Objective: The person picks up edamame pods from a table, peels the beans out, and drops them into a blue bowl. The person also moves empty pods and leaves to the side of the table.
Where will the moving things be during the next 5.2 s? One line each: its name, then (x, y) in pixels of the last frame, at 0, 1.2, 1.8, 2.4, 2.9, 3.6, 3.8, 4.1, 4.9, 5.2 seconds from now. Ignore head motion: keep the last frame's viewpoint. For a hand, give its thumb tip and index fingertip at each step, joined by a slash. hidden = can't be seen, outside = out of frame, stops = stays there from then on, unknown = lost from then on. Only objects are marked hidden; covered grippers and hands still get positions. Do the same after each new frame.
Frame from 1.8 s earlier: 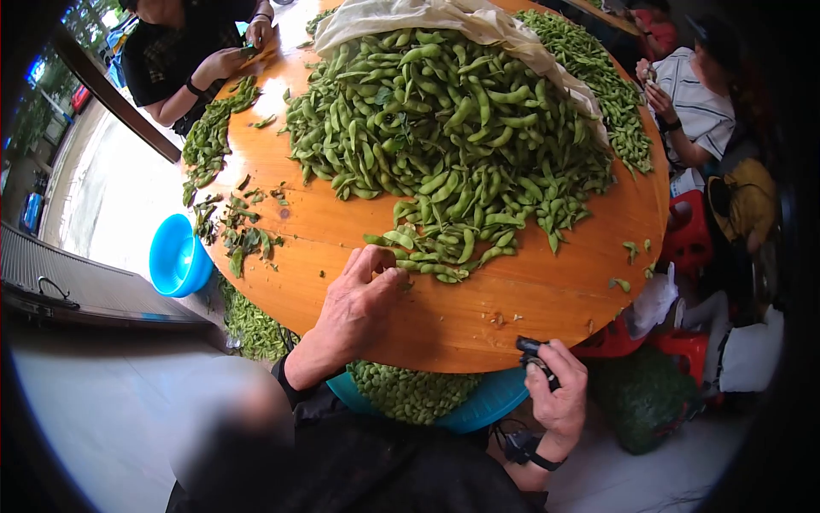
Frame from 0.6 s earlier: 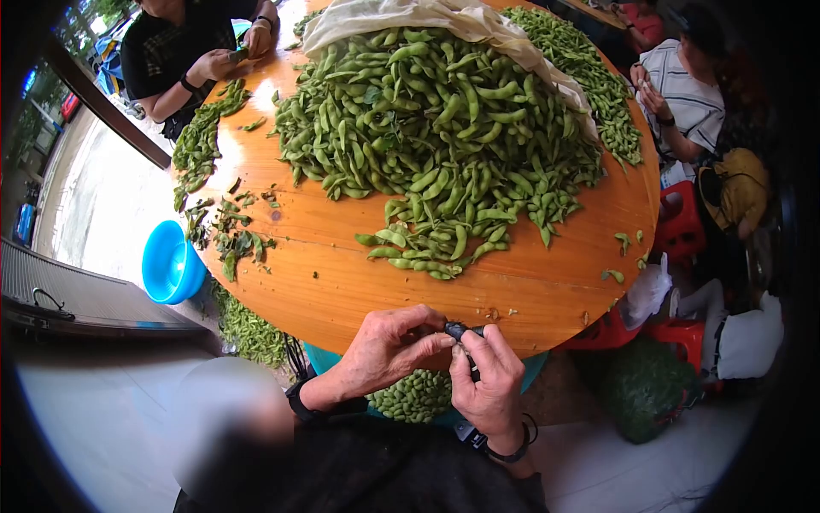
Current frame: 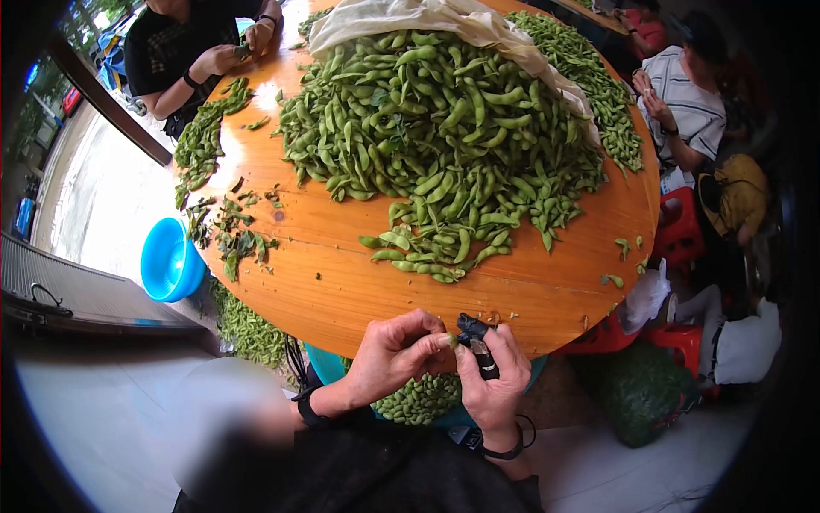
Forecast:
small black shelling tool: (475, 337) (498, 338) (463, 332) (466, 345) (458, 341) (463, 336) (465, 338) (490, 339) (460, 330) (458, 330)
green edamame pod: hidden (430, 293) (457, 338) (448, 341) (443, 341) (445, 327) (445, 331) (477, 343) hidden hidden
green edamame pod: hidden hidden (424, 300) (424, 300) (424, 300) (424, 300) (424, 300) (424, 300) (448, 327) (452, 332)
left hand: (445, 340)/(446, 341) (422, 301)/(432, 288) (442, 347)/(434, 333) (451, 353)/(449, 334) (437, 339)/(460, 326) (438, 333)/(457, 324) (440, 339)/(454, 340) (445, 365)/(465, 361) (438, 343)/(436, 332) (437, 341)/(432, 335)
right hand: (462, 347)/(471, 326) (492, 352)/(491, 339) (468, 342)/(460, 322) (457, 358)/(457, 343) (454, 352)/(457, 336) (452, 346)/(459, 331) (453, 349)/(459, 339) (485, 350)/(481, 341) (456, 344)/(446, 334) (458, 344)/(449, 334)

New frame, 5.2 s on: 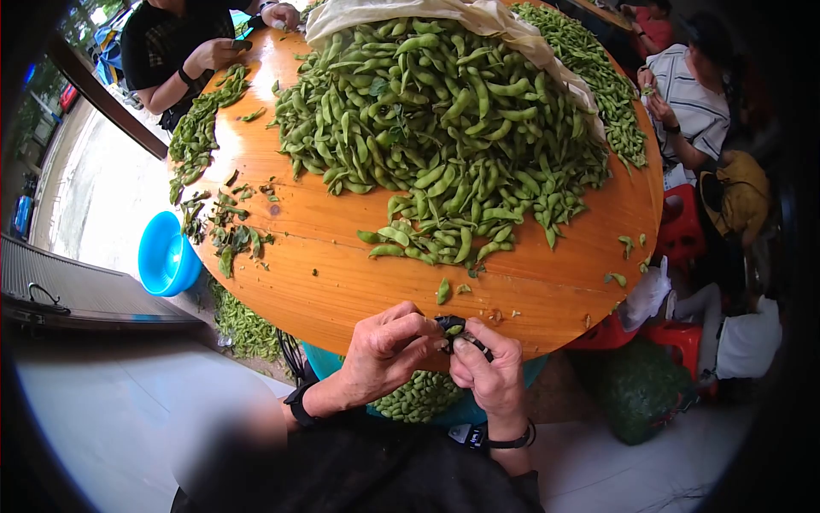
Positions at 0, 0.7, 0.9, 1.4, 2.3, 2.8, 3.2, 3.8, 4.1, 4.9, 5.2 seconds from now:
small black shelling tool: (459, 330) (464, 346) (462, 348) (451, 329) (500, 352) (485, 343) (585, 389) (478, 319) (473, 320) (477, 334) (480, 336)
green edamame pod: (452, 331) (449, 341) (447, 345) (432, 326) (479, 349) (465, 337) hidden hidden hidden hidden hidden
short green edamame pod: (443, 291) (443, 291) (443, 291) (443, 291) (443, 291) (443, 291) (440, 287) (462, 321) (462, 324) (469, 336) (466, 335)
left hand: (437, 340)/(432, 335) (455, 356)/(453, 331) (442, 354)/(451, 332) (430, 334)/(457, 312) (480, 367)/(471, 353) (454, 352)/(473, 337) (437, 301)/(438, 283) (452, 331)/(448, 319) (447, 329)/(445, 323) (464, 345)/(456, 321) (464, 339)/(453, 314)
right hand: (459, 344)/(449, 334) (459, 360)/(460, 342) (460, 357)/(462, 342) (445, 344)/(450, 326) (490, 366)/(491, 354) (477, 357)/(486, 342) (576, 404)/(577, 389) (473, 334)/(465, 316) (468, 336)/(461, 320) (473, 352)/(464, 342) (480, 356)/(468, 343)

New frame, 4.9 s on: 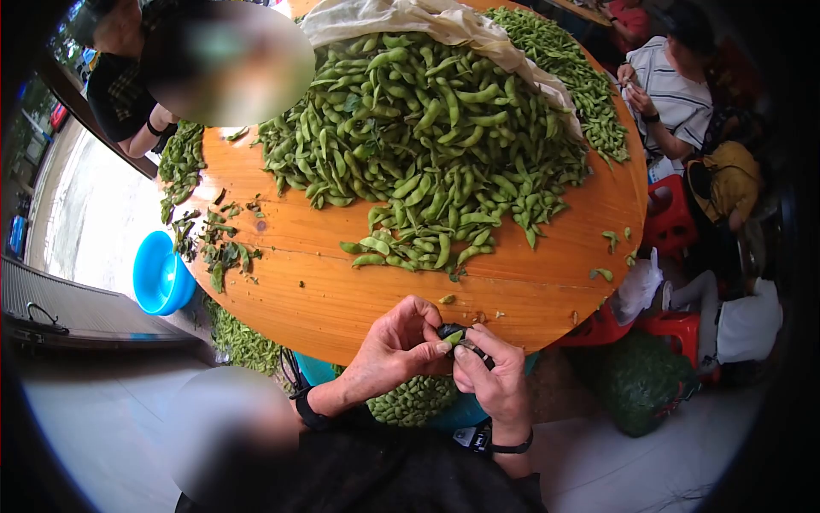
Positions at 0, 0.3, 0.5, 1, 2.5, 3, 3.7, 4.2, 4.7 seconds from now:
small black shelling tool: (460, 336) (462, 337) (461, 336) (466, 332) (452, 331) (446, 335) (599, 371) (473, 332) (447, 326)
short green edamame pod: (452, 339) (450, 338) (450, 339) (451, 353) (438, 350) (426, 343) hidden hidden hidden
green edamame pod: hidden hidden hidden hidden hidden hidden hidden (417, 304) (441, 332)
left hand: (447, 347)/(438, 324) (446, 341)/(434, 317) (444, 344)/(436, 322) (437, 353)/(441, 344) (432, 350)/(432, 360) (429, 352)/(432, 351) (346, 260)/(352, 240) (421, 315)/(413, 305) (427, 346)/(419, 340)
right hand: (457, 353)/(448, 344) (463, 357)/(451, 345) (461, 353)/(449, 340) (461, 347)/(463, 332) (440, 349)/(435, 333) (436, 345)/(445, 335) (591, 374)/(596, 369) (467, 349)/(465, 334) (446, 340)/(434, 331)

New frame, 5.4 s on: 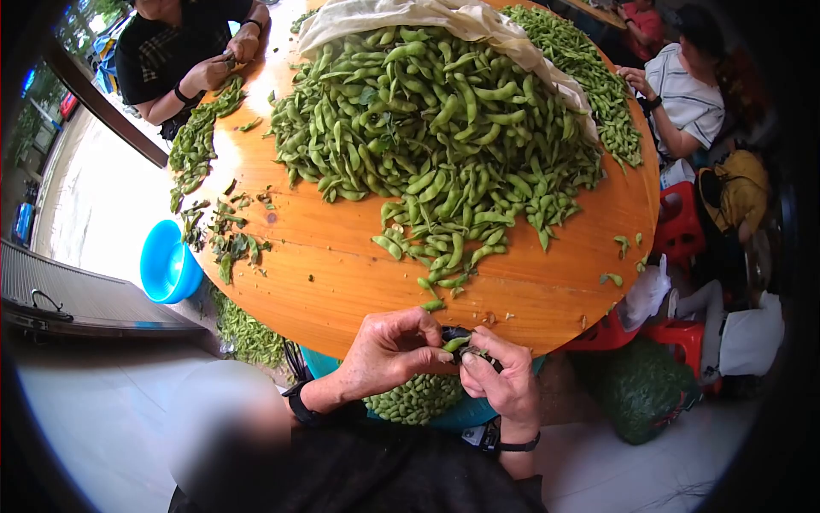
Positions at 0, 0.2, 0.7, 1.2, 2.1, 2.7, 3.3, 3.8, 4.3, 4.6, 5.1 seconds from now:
small black shelling tool: (461, 339) (460, 340) (461, 335) (524, 307) (453, 305) (448, 300) (477, 297) (594, 381) (601, 361) (548, 313) (550, 303)
green edamame pod: (455, 344) (455, 348) (446, 334) (441, 316) (437, 324) (436, 326) (454, 319) (577, 392) hidden hidden hidden
left hand: (443, 355)/(433, 350) (446, 359)/(430, 347) (446, 347)/(442, 326) (436, 323)/(441, 324) (437, 335)/(434, 328) (426, 317)/(428, 330) (420, 320)/(446, 313) (418, 345)/(455, 321) (513, 383)/(541, 340) (547, 322)/(540, 288) (421, 309)/(425, 294)
right hand: (465, 358)/(454, 345) (471, 358)/(459, 344) (461, 347)/(463, 332) (516, 320)/(525, 301) (441, 317)/(441, 306) (443, 315)/(435, 298) (468, 309)/(463, 300) (587, 386)/(586, 380) (593, 363)/(596, 355) (550, 325)/(548, 312) (546, 313)/(548, 297)

